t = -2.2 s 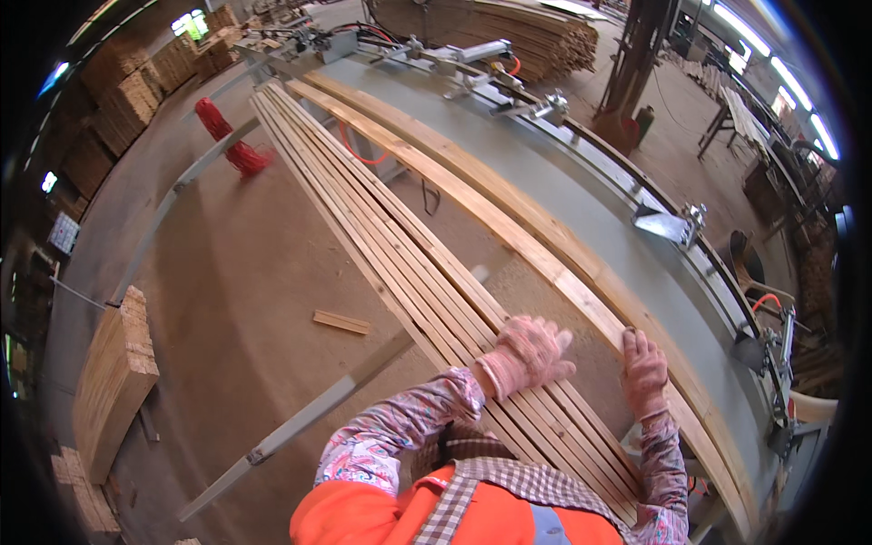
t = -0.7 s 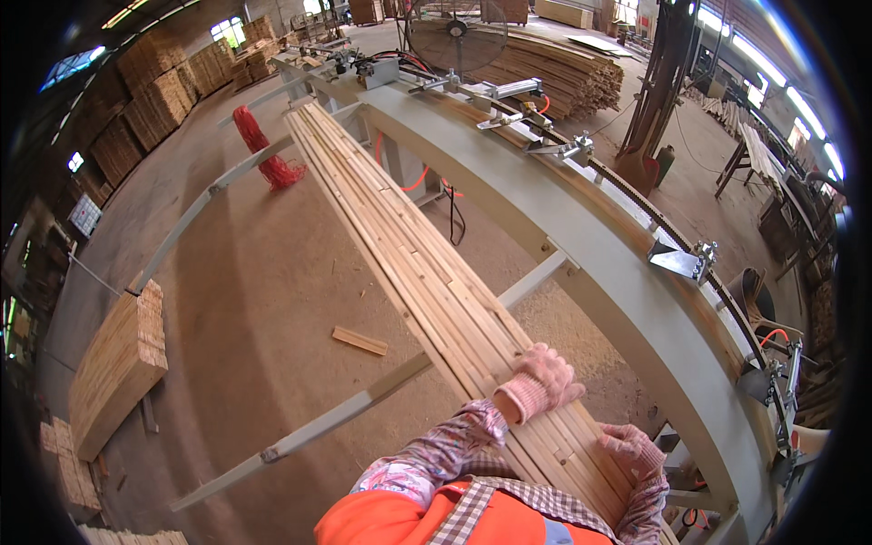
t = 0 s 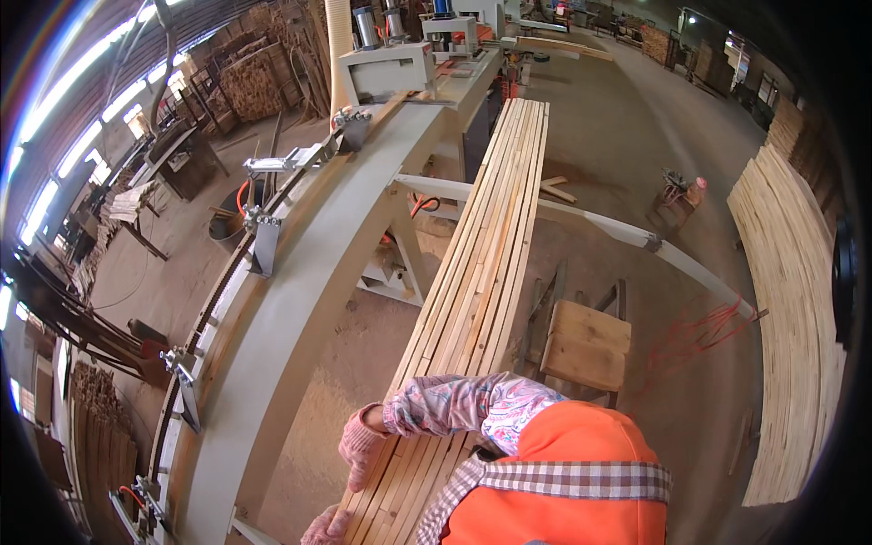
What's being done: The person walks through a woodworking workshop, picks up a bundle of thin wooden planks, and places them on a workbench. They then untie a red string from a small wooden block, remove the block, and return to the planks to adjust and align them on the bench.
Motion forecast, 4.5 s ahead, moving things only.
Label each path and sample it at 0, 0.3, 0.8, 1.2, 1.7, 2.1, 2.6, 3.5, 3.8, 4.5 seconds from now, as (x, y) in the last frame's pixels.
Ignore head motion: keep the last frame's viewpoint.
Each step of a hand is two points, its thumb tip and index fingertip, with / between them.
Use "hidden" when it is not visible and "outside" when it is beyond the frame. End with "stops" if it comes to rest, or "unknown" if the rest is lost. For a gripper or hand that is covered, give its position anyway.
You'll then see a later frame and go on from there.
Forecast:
long thin wooden plank: hidden hidden (325, 306) (325, 306) (325, 306) (325, 306) (325, 306) (322, 312) (373, 307) (403, 334)
left hand: (345, 518)/(344, 505) (346, 512)/(345, 498) (349, 504)/(349, 491) (352, 500)/(353, 487) (339, 504)/(342, 491) (341, 498)/(344, 489) (339, 501)/(345, 493) (288, 457)/(254, 428) (314, 480)/(311, 477) (352, 497)/(333, 475)
right hand: (358, 487)/(370, 464) (362, 483)/(366, 462) (371, 482)/(368, 469) (367, 476)/(370, 459) (479, 256)/(504, 232) (502, 265)/(508, 272) (505, 266)/(504, 272) (352, 425)/(336, 401) (353, 416)/(341, 398) (366, 424)/(376, 418)

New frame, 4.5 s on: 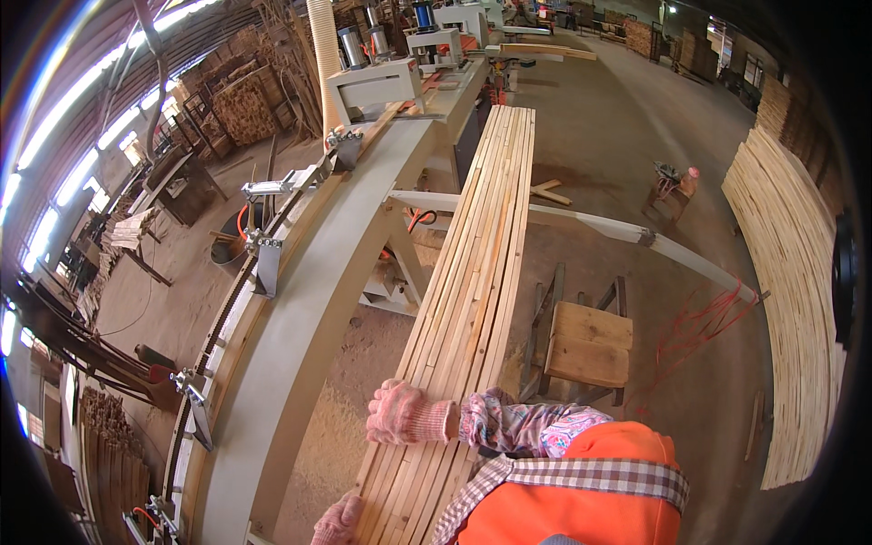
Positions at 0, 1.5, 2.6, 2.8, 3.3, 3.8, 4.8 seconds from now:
long thin wooden plank: (245, 334) (346, 306) (421, 335) hidden hidden hidden hidden
left hand: (370, 510)/(351, 490) (304, 464)/(272, 438) (363, 489)/(357, 485) (362, 488)/(355, 483) (362, 489)/(353, 484) (357, 490)/(351, 487) (327, 474)/(332, 472)
right hand: (380, 438)/(390, 432) (368, 417)/(359, 404) (368, 425)/(369, 415) (371, 424)/(376, 416) stops

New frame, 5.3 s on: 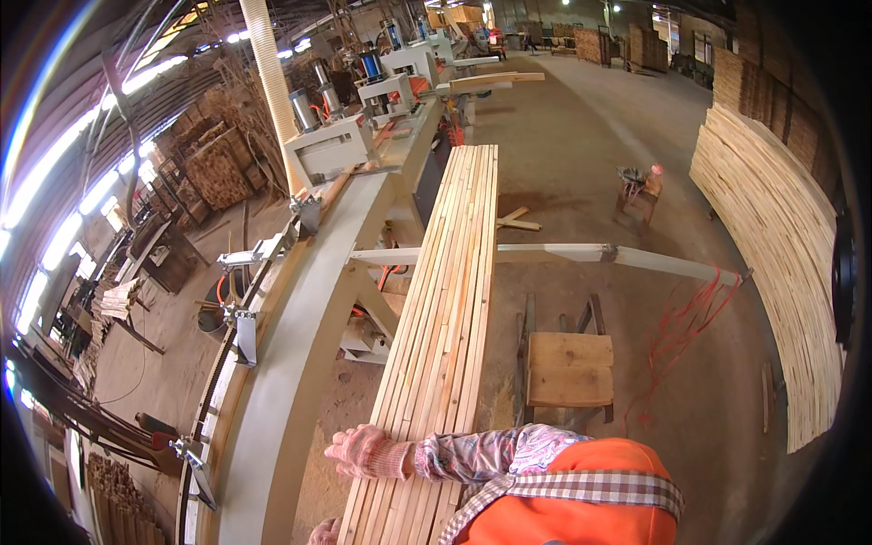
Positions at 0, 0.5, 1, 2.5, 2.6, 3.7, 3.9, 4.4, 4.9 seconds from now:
long thin wooden plank: (237, 388) (305, 377) (332, 383) (383, 372) (383, 372) hidden hidden hidden hidden
left hand: (335, 524)/(332, 520) (317, 507)/(272, 488) (313, 520)/(296, 505) (329, 536)/(324, 523) (329, 536)/(325, 523) (331, 528)/(334, 529) (325, 529)/(327, 529) (324, 534)/(326, 533) (306, 517)/(281, 504)
right hand: (344, 469)/(342, 454) (357, 465)/(357, 458) (348, 465)/(346, 455) (347, 472)/(361, 464) (347, 471)/(361, 464) (340, 472)/(339, 463) stops

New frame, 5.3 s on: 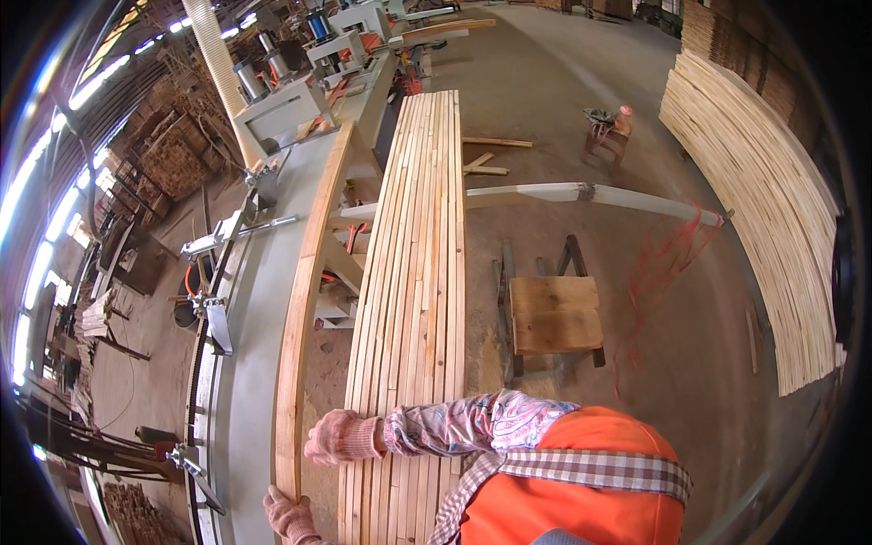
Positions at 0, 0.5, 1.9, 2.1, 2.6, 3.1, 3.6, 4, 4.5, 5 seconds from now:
long thin wooden plank: (294, 347) (341, 358) hidden hidden hidden hidden hidden hidden hidden hidden
long thin wooden plank: hidden hidden (226, 371) (226, 371) (226, 371) (226, 371) (226, 371) (226, 371) (291, 376) (340, 359)
left hand: (309, 502)/(267, 488) (342, 510)/(345, 515) (320, 507)/(331, 509) (330, 503)/(330, 508) (310, 485)/(305, 486) (308, 488)/(309, 486) (302, 488)/(282, 482) (294, 488)/(260, 481) (307, 504)/(270, 492) (335, 511)/(339, 511)
right hand: (321, 461)/(323, 449) (311, 462)/(305, 455) (338, 464)/(345, 459) (338, 463)/(347, 461) (333, 465)/(338, 457) (331, 464)/(336, 460) (324, 467)/(334, 462) (318, 470)/(321, 462) (309, 469)/(306, 453) (303, 463)/(294, 446)

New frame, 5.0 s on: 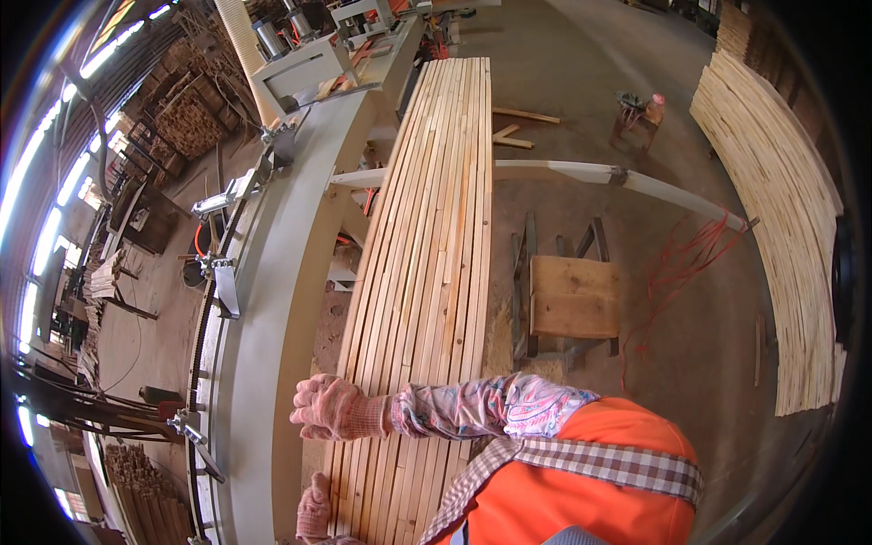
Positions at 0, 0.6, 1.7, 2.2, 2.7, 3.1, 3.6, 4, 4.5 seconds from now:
long thin wooden plank: (350, 327) (353, 338) outside outside outside (302, 527) (295, 528) (285, 519) (285, 519)
left hand: (334, 485)/(338, 484) (335, 484)/(334, 474) (339, 479)/(323, 473) (338, 475)/(313, 472) (333, 477)/(308, 473) (347, 477)/(338, 475) (336, 480)/(338, 489) (337, 484)/(348, 499) (351, 486)/(353, 495)
right hand: (305, 434)/(297, 416) (326, 439)/(328, 428) (340, 423)/(351, 406) (351, 419)/(313, 414) (347, 418)/(316, 412) (328, 402)/(300, 398) (327, 419)/(318, 407) (326, 454)/(343, 438) (348, 443)/(361, 437)

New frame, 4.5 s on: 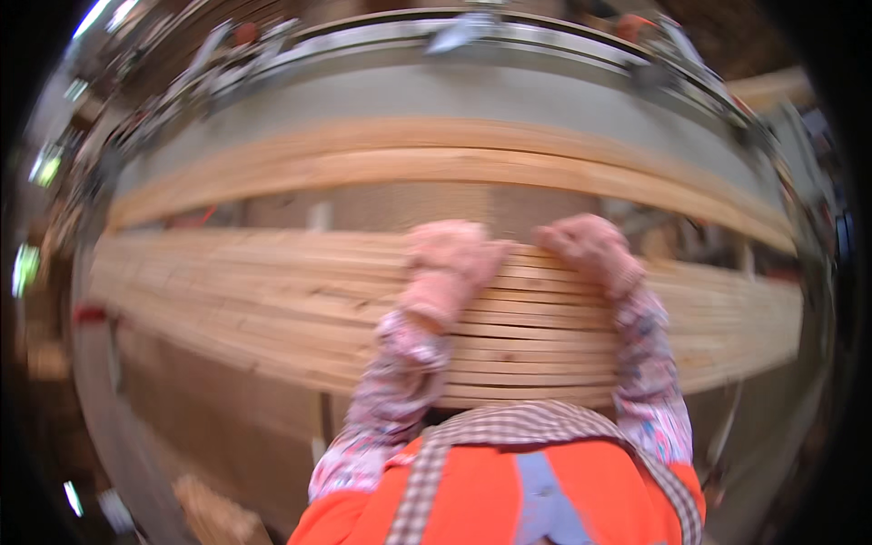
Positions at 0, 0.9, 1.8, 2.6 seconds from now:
long thin wooden plank: hidden (615, 255) (328, 220) (350, 231)
left hand: (494, 253)/(471, 251) (400, 370)/(352, 341) (387, 412)/(374, 398) (362, 412)/(367, 393)
right hand: (544, 240)/(546, 251) (498, 275)/(493, 274) (479, 233)/(487, 233) (478, 219)/(481, 223)

